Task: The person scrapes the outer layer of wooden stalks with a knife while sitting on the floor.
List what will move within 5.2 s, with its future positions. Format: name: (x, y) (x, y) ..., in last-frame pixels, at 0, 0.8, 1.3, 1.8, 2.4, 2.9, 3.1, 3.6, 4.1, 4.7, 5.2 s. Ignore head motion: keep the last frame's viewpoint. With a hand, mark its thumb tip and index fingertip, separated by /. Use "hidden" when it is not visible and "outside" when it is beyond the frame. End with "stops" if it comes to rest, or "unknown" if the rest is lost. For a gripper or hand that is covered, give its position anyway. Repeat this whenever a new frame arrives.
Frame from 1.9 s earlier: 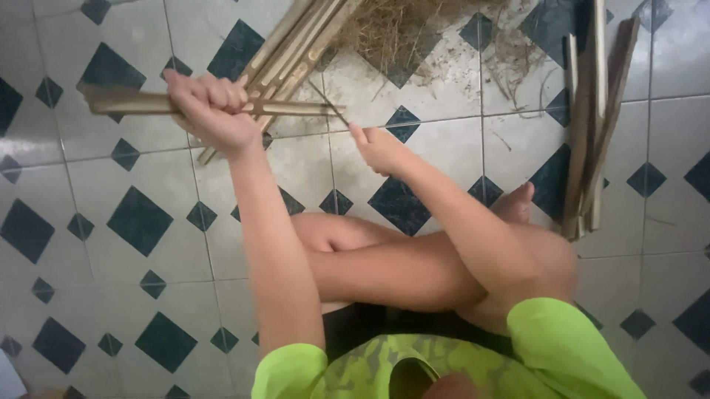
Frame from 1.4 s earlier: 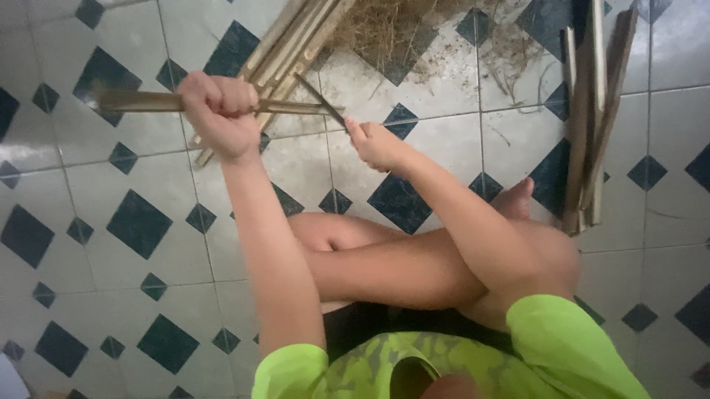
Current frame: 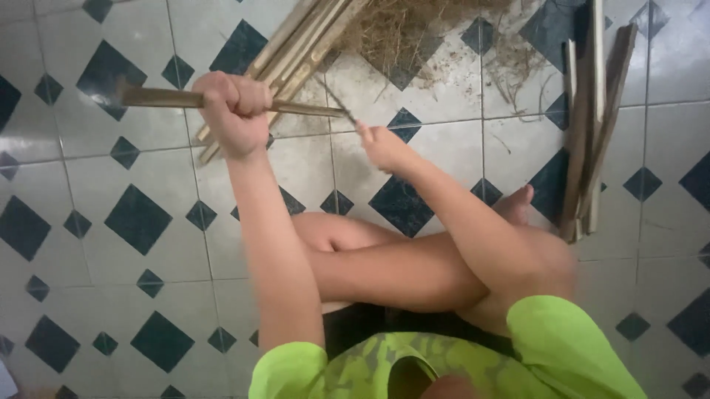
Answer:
split wooden stalk: (238, 103) (242, 101) (250, 106) (265, 103) (270, 102) (268, 105) (267, 108) (259, 105) stops
dark-bladed knife: (349, 116) (356, 100) (330, 114) (339, 108) (338, 108) (335, 107) (328, 113) (334, 116) (338, 115) (339, 118) (352, 115)
left hand: (213, 72)/(222, 115) (212, 74)/(227, 110) (240, 84)/(244, 115) (260, 74)/(268, 109) (258, 71)/(280, 105) (246, 76)/(276, 105) (242, 80)/(278, 104) (229, 76)/(265, 101) (226, 76)/(258, 103) (234, 79)/(267, 103) (236, 79)/(264, 102)
right hand: (361, 124)/(363, 152) (363, 111)/(368, 128) (345, 125)/(347, 155) (352, 121)/(359, 152) (348, 124)/(361, 151) (347, 122)/(362, 152) (345, 128)/(357, 156) (348, 130)/(360, 158) (350, 129)/(363, 153) (352, 133)/(361, 154) (362, 129)/(375, 152)

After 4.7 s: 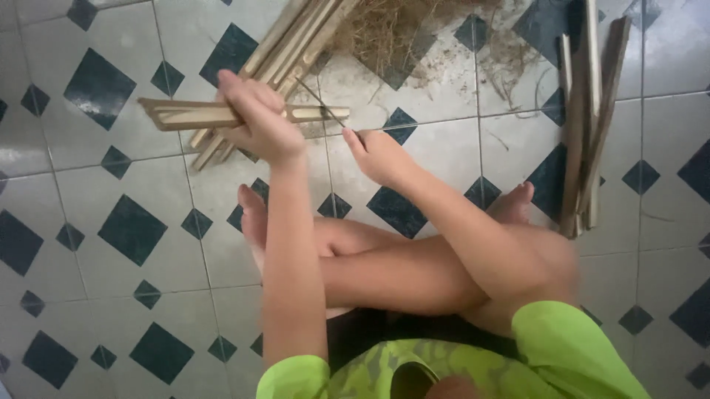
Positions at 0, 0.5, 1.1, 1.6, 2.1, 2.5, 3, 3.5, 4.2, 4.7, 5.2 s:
dark-bladed knife: (334, 117) (347, 114) (347, 113) (344, 111) (340, 114) (345, 111) (336, 114) (338, 113) (348, 112) (345, 111) (350, 115)
left hand: (223, 84)/(258, 108) (225, 83)/(255, 106) (261, 80)/(272, 109) (252, 84)/(261, 113) (247, 77)/(256, 126) (239, 78)/(250, 108) (229, 81)/(256, 114) (227, 79)/(254, 112) (231, 85)/(258, 117) (263, 96)/(266, 124) (234, 77)/(250, 116)
right hand: (347, 134)/(358, 154) (358, 128)/(371, 151) (358, 126)/(371, 151) (355, 125)/(365, 154) (353, 127)/(358, 155) (357, 124)/(365, 152) (348, 128)/(360, 155) (351, 128)/(368, 158) (359, 127)/(371, 152) (357, 121)/(367, 154) (363, 124)/(372, 156)

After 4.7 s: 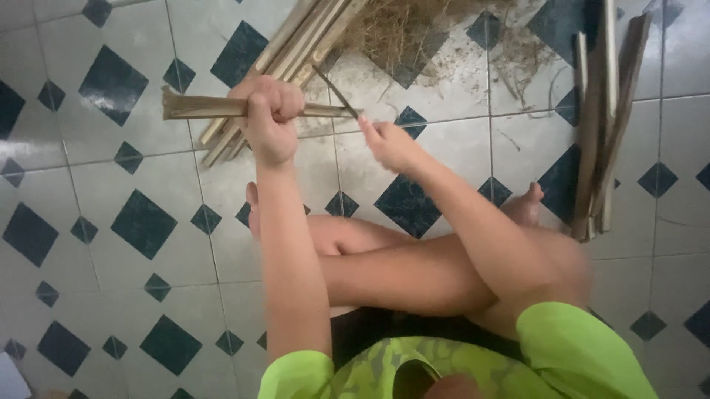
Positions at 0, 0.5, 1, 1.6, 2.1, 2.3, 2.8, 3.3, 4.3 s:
dark-bladed knife: (351, 109) (356, 113) (347, 108) (344, 109) (355, 111) (356, 110) (350, 111) (351, 108) (372, 116)
left hand: (270, 91)/(272, 120) (242, 72)/(257, 111) (284, 89)/(280, 119) (287, 94)/(283, 121) (284, 91)/(283, 115) (285, 85)/(286, 115) (274, 83)/(273, 114) (285, 86)/(291, 111) (286, 84)/(288, 115)
right hand: (362, 118)/(373, 152) (368, 121)/(377, 154) (360, 118)/(374, 154) (358, 119)/(372, 157) (366, 122)/(382, 151) (364, 118)/(384, 154) (363, 123)/(379, 158) (363, 121)/(378, 156) (381, 126)/(402, 145)

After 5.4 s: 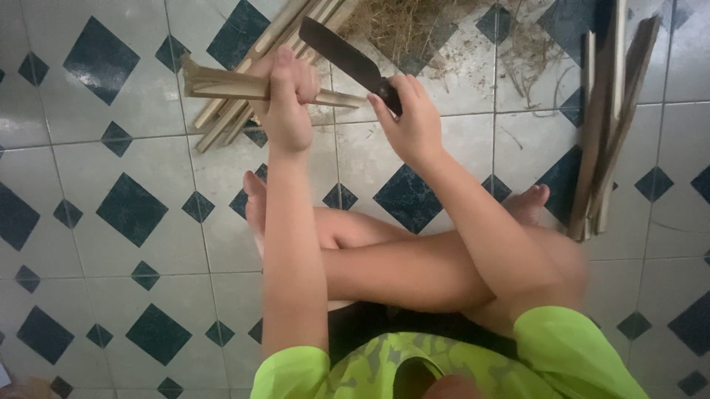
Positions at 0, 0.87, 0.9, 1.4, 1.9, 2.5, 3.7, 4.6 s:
split wooden stalk: (274, 90) (304, 87) (305, 87) (309, 87) (310, 88) (304, 85) (289, 88) (268, 91)
dark-bladed knife: (362, 69) (373, 54) (373, 54) (363, 62) (362, 68) (387, 55) (348, 84) (360, 98)
left hand: (280, 56)/(294, 94) (333, 58)/(363, 72) (334, 59)/(365, 73) (337, 57)/(367, 77) (340, 59)/(363, 80) (333, 54)/(352, 82) (321, 65)/(330, 101) (291, 62)/(298, 101)
right hand: (372, 97)/(387, 88) (404, 82)/(406, 60) (403, 81)/(407, 60) (400, 85)/(402, 65) (401, 88)/(400, 66) (416, 74)/(417, 56) (368, 104)/(368, 138) (373, 111)/(380, 135)

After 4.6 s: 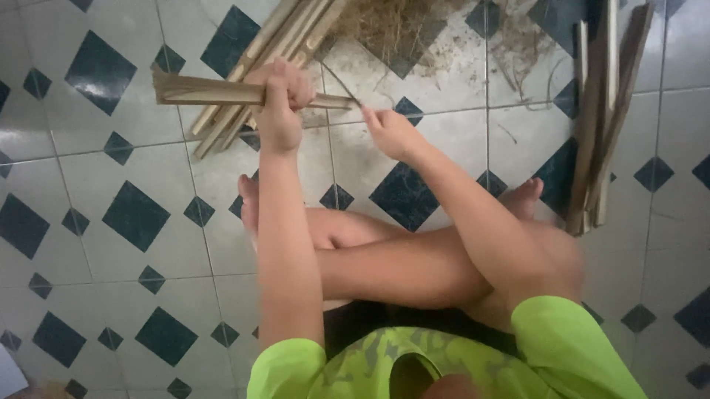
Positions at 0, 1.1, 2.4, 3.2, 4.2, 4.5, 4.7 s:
split wooden stalk: (257, 95) (213, 70) (234, 69) (243, 82) (233, 81) (219, 82) (215, 90)
dark-bladed knife: (354, 99) (374, 74) (332, 93) (344, 101) (365, 113) (368, 106) (383, 92)
left hand: (279, 66)/(288, 104) (203, 93)/(245, 74) (234, 74)/(263, 70) (239, 88)/(269, 80) (224, 90)/(258, 78) (205, 92)/(243, 81) (227, 76)/(262, 93)
right hand: (367, 111)/(376, 135) (386, 83)/(391, 112) (351, 111)/(358, 144) (361, 117)/(371, 153) (373, 120)/(382, 144) (381, 116)/(399, 134) (390, 106)/(416, 121)

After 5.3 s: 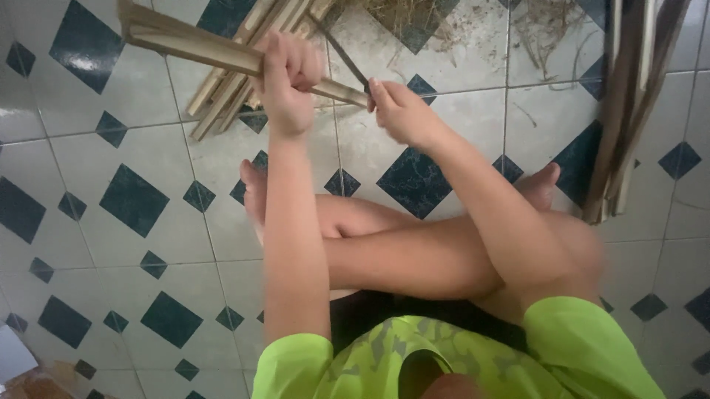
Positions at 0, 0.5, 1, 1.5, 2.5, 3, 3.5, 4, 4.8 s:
split wooden stalk: (255, 63) (226, 69) (215, 71) (231, 71) (201, 110) (219, 102) (215, 62) (311, 10) (403, 8)
dark-bladed knife: (355, 70) (358, 86) (345, 89) (340, 85) (374, 76) (403, 35) (392, 37) (382, 34) (399, 30)
left hand: (275, 43)/(292, 81) (231, 41)/(260, 76) (217, 44)/(249, 75) (253, 50)/(270, 79) (166, 87)/(209, 112) (155, 93)/(204, 115) (225, 38)/(253, 52) (334, 32)/(340, 42) (375, 83)/(367, 89)
right hand: (376, 81)/(372, 112) (369, 95)/(376, 121) (357, 101)/(371, 129) (358, 100)/(367, 134) (380, 86)/(387, 111) (413, 50)/(400, 89) (404, 54)/(389, 96) (394, 70)/(398, 85) (420, 55)/(416, 55)

